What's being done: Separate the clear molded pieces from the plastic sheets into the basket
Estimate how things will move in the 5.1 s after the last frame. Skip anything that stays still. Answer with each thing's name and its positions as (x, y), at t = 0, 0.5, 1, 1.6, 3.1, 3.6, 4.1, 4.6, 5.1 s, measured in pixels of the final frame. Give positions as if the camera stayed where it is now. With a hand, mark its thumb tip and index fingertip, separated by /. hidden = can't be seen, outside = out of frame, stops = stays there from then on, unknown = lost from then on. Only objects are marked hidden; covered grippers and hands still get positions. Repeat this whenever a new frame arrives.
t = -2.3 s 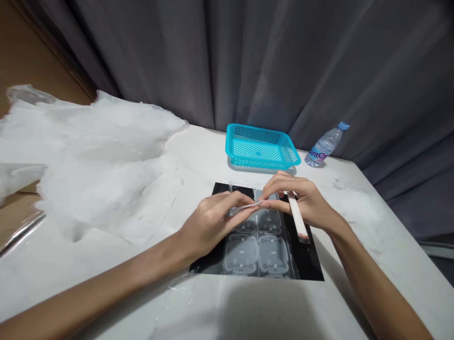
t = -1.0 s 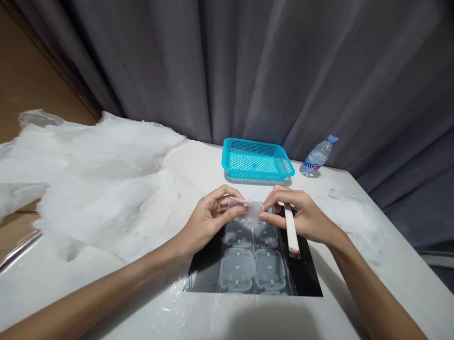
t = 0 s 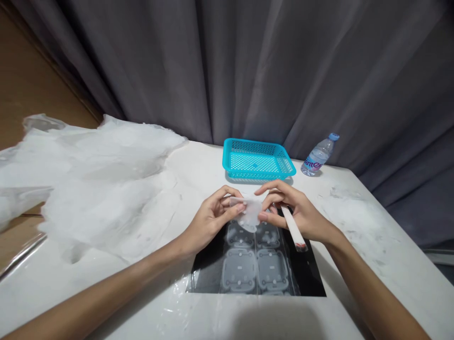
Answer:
white flat-handled craft knife: (293, 227) (290, 222) (285, 157) (316, 248) (299, 262) (314, 214) (323, 253) (268, 216) (290, 207)
clear molded plastic piece: (248, 212) (244, 221) (269, 161) (276, 157) stops
clear molded plastic piece: (268, 235) (268, 235) (268, 235) (268, 235) (268, 235) (277, 200) (260, 241) (257, 239) (254, 231)
left hand: (248, 205)/(243, 202) (252, 210)/(248, 213) (251, 240)/(254, 220) (260, 247)/(260, 230) (272, 257)/(269, 226) (272, 256)/(264, 204) (269, 223)/(259, 224) (264, 230)/(255, 229) (259, 222)/(249, 221)
right hand: (260, 219)/(257, 198) (254, 219)/(249, 213) (275, 157)/(275, 158) (282, 241)/(282, 240) (276, 250)/(271, 248) (292, 195)/(285, 195) (282, 237)/(270, 236) (260, 217)/(260, 223) (288, 205)/(280, 207)

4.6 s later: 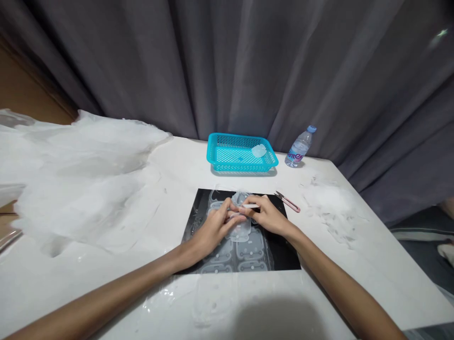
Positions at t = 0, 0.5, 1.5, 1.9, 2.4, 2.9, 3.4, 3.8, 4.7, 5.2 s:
white flat-handled craft knife: (250, 206) (269, 197) (288, 216) (257, 232) (250, 233) (255, 235) (254, 236) (269, 198) (237, 199) (255, 231)
clear molded plastic sheet: (235, 244) (239, 242) (237, 240) (233, 244) (233, 246) (233, 246) (232, 243) (228, 236) (236, 239) (231, 243)
clear molded plastic piece: (239, 228) (235, 220) (231, 157) stops
clear molded plastic piece: (220, 221) (220, 221) (220, 221) (220, 221) (220, 221) (220, 221) (220, 213) (229, 195) (222, 233) (216, 227)
left hand: (244, 218)/(236, 218) (238, 210)/(230, 210) (230, 244)/(233, 225) (222, 238)/(229, 221) (222, 239)/(228, 222) (221, 239)/(229, 221) (223, 238)/(227, 199) (221, 221)/(218, 214) (221, 228)/(216, 228) (217, 217)/(221, 223)
right hand: (242, 207)/(242, 213) (267, 195)/(261, 197) (268, 204)/(257, 211) (230, 231)/(229, 229) (228, 232)/(228, 235) (231, 232)/(230, 235) (230, 213)/(224, 214) (241, 190)/(238, 192) (228, 198)/(230, 206) (235, 215)/(233, 212)

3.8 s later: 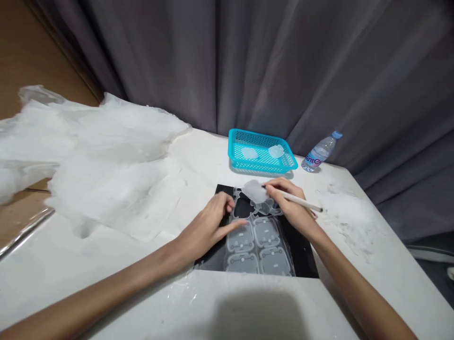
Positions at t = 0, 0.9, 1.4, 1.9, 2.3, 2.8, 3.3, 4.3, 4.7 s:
white flat-handled craft knife: (297, 199) (257, 196) (278, 231) (289, 246) (295, 245) (294, 238) (294, 232) (290, 225) (290, 156)
clear molded plastic piece: (255, 192) (243, 229) (239, 223) (246, 228) (249, 233) (248, 232) (250, 230) (253, 224) (260, 153)
left hand: (245, 217)/(239, 210) (243, 224)/(238, 224) (244, 213)/(244, 219) (248, 220)/(251, 225) (252, 219)/(253, 228) (254, 216)/(252, 226) (251, 211)/(251, 223) (243, 208)/(258, 221) (253, 270)/(259, 224)
right hand: (267, 188)/(263, 190) (247, 195)/(248, 202) (258, 212)/(255, 210) (263, 222)/(261, 220) (265, 222)/(262, 222) (264, 218)/(261, 220) (265, 216)/(262, 219) (267, 206)/(265, 210) (286, 141)/(283, 154)

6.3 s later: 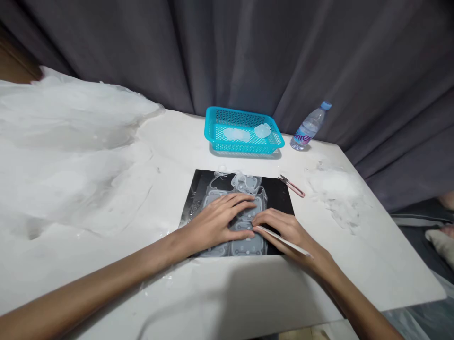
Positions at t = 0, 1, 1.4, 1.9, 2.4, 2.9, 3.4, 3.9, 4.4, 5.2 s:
white flat-handled craft knife: (284, 241) (297, 217) (261, 215) (276, 216) (272, 218) (270, 211) (285, 179) (256, 232) (261, 239) (278, 205)
clear molded plastic sheet: (233, 216) (230, 219) (232, 222) (234, 228) (234, 228) (234, 228) (233, 221) (234, 219) (235, 219) (229, 221)
clear molded plastic piece: (248, 212) (236, 223) (237, 221) (236, 218) (238, 211) (241, 206) (242, 136) stops
clear molded plastic piece: (215, 202) (215, 202) (215, 202) (215, 202) (215, 202) (215, 202) (215, 202) (215, 202) (215, 202) (226, 184)
left hand: (255, 237)/(258, 207) (251, 203)/(246, 206) (249, 211)/(244, 205) (245, 207)/(240, 198) (219, 170)/(256, 199) (220, 172)/(257, 204) (219, 234)/(228, 212) (223, 236)/(226, 211) (223, 236)/(228, 211) (218, 209)/(218, 204)
right hand: (259, 231)/(254, 232) (264, 205)/(248, 204) (243, 203)/(246, 208) (254, 199)/(253, 193) (255, 196)/(249, 194) (252, 190)/(250, 191) (264, 163)/(252, 175) (231, 228)/(228, 230) (236, 231)/(229, 232) (245, 188)/(239, 190)

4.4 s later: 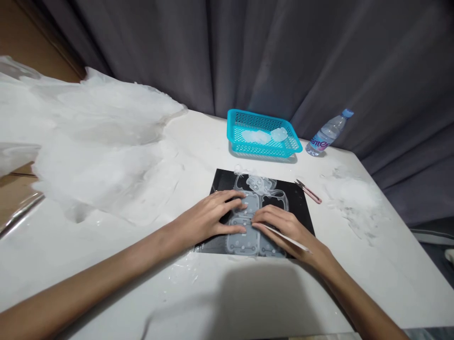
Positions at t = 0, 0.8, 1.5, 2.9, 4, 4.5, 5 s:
white flat-handled craft knife: (284, 237) (303, 205) (243, 207) (262, 214) (273, 204) (279, 205) (279, 203)
clear molded plastic piece: (246, 206) (257, 183) (239, 221) (245, 210) (252, 223) (250, 209) (247, 212)
left hand: (243, 232)/(247, 208) (243, 205)/(240, 201) (245, 214)/(234, 212) (225, 180)/(253, 200) (251, 219)/(254, 219) (244, 199)/(253, 199) (241, 198)/(256, 199)
right hand: (259, 228)/(252, 229) (269, 187)/(263, 189) (242, 203)/(239, 211) (251, 225)/(250, 196) (259, 209)/(257, 205) (263, 206)/(263, 206) (262, 206)/(262, 209)

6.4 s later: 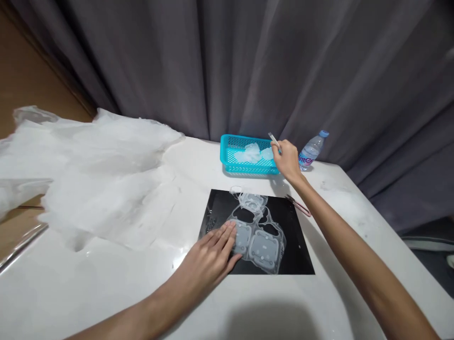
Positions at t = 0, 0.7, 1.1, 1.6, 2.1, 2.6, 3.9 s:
white flat-handled craft knife: (274, 141) (283, 219) (318, 241) (308, 252) (305, 260) (306, 263) (318, 236)
clear molded plastic sheet: (254, 230) (254, 217) (253, 217) (251, 219) stops
clear molded plastic piece: (265, 249) (267, 230) (267, 228) (267, 228) (267, 228) (267, 228) (265, 217)
left hand: (239, 257)/(243, 235) (259, 280)/(266, 251) (260, 281)/(268, 249) (259, 278)/(269, 245) (258, 281)/(271, 248) (258, 278)/(268, 246) (256, 243)/(256, 235)
right hand: (274, 146)/(271, 153) (280, 206)/(278, 208) (294, 239)/(284, 244) (280, 250)/(276, 250) (279, 249)/(272, 251) (278, 251)/(272, 252) (283, 219)/(273, 215)

